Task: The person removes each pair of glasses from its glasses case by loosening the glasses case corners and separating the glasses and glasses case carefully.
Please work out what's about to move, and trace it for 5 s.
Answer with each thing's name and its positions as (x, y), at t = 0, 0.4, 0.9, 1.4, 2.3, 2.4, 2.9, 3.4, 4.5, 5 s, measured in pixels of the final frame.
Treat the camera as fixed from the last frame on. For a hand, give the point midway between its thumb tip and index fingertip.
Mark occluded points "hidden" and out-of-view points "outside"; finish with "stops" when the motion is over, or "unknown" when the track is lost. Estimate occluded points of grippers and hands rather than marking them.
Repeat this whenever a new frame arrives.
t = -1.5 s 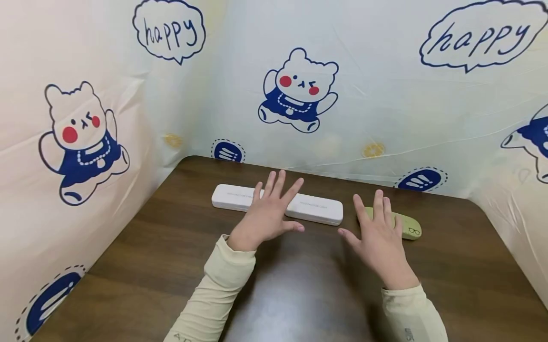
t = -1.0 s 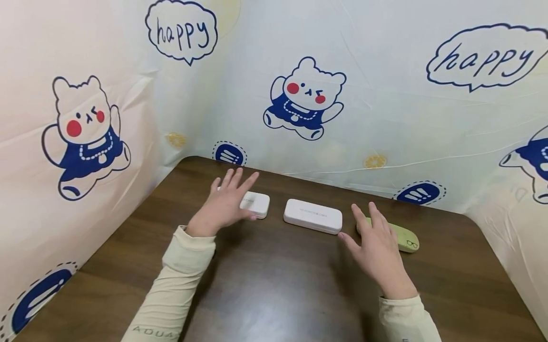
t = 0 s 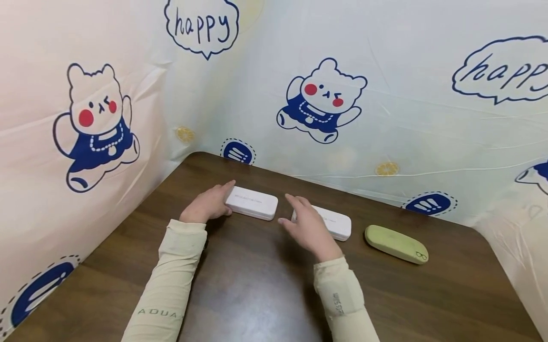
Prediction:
white glasses case: (251, 202) (250, 202) (253, 204) (251, 213) (284, 245) (288, 249) (313, 266) (316, 274) stops
left hand: (223, 196) (223, 196) (226, 199) (226, 210) (254, 240) (260, 243) (282, 260) (286, 271) stops
right hand: (275, 206) (258, 205) (259, 207) (256, 223) (292, 252) (299, 258) (328, 277) (328, 285) (330, 286) (329, 277)

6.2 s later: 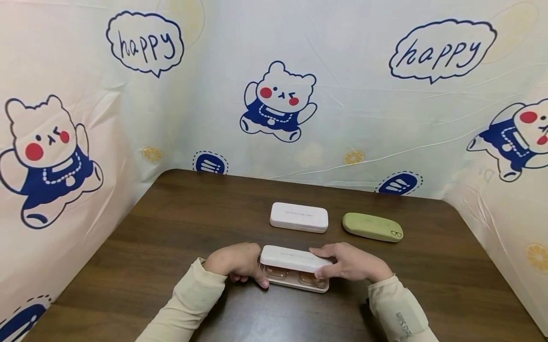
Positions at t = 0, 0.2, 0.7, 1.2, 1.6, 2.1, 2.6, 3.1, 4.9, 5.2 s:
clear-framed orange-tinted glasses: (294, 276) (294, 276) (294, 276) (301, 273) (302, 272) (300, 272) (290, 269) (250, 258) (200, 258) (199, 255)
left hand: (252, 284) (252, 284) (254, 283) (285, 272) (286, 269) (285, 267) (274, 266) (231, 257) (184, 255) (209, 240)

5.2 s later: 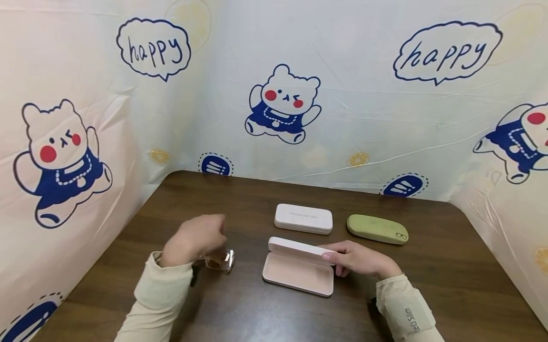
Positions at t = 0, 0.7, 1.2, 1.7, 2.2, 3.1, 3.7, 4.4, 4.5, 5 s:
white glasses case: (301, 266) (302, 266) (306, 265) (305, 267) (305, 267) (304, 265) (301, 266) (305, 266) (305, 266) (293, 254)
left hand: (215, 240) (262, 264) (268, 266) (268, 268) (269, 268) (269, 266) (267, 264) (286, 265) (284, 264) (270, 252)
right hand: (312, 255) (313, 254) (317, 256) (314, 259) (313, 263) (309, 272) (307, 274) (309, 269) (310, 268) (298, 257)

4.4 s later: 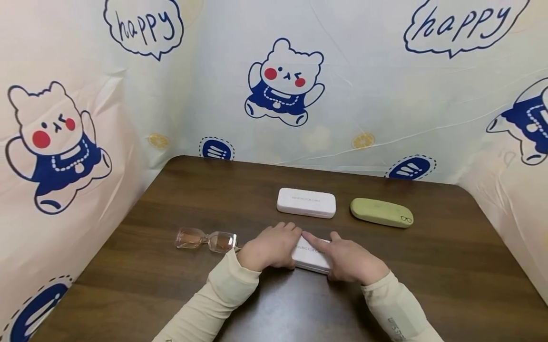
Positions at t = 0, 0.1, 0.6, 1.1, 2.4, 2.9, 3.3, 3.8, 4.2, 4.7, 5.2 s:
white glasses case: (307, 253) (307, 252) (294, 241) (262, 213) (230, 199) (221, 198) stops
white glasses case: (307, 202) (307, 202) (307, 202) (307, 202) (307, 202) (307, 202) (310, 203) (313, 220) (312, 267) (307, 299) (313, 298)
left hand: (288, 252) (286, 251) (271, 238) (241, 210) (208, 195) (266, 198) (286, 203) (287, 219) (284, 264) (279, 299) (286, 298)
right hand: (311, 255) (312, 254) (300, 244) (267, 217) (234, 196) (287, 184) (312, 203) (315, 220) (321, 271) (321, 309) (322, 307)

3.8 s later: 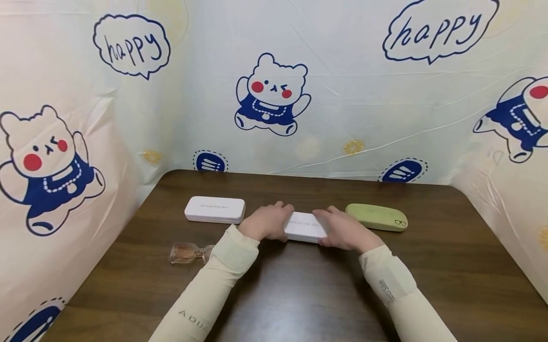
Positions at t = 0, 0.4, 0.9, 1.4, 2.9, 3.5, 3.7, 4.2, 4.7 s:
white glasses case: (304, 227) (303, 275) (299, 308) (304, 306) (305, 298) stops
black sunglasses: hidden hidden hidden hidden (305, 304) (299, 304) (300, 305) (320, 307) (338, 261)
left hand: (281, 227) (278, 274) (273, 309) (280, 307) (263, 322) stops
right hand: (308, 227) (314, 278) (315, 317) (315, 315) unknown

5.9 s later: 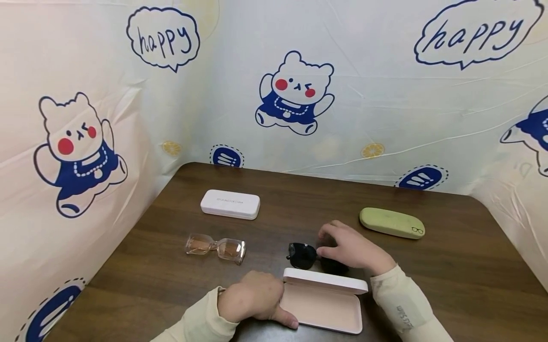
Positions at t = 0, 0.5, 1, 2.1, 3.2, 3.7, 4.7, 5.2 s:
white glasses case: (323, 301) (322, 303) (321, 305) (310, 306) (315, 296) (319, 250) (321, 206) (318, 215)
left hand: (276, 316) (275, 320) (277, 306) (277, 308) (288, 297) (292, 247) (300, 203) (295, 215)
right hand: (311, 251) (295, 278) (292, 281) (283, 317) (325, 302) (327, 251) (325, 207) (324, 219)

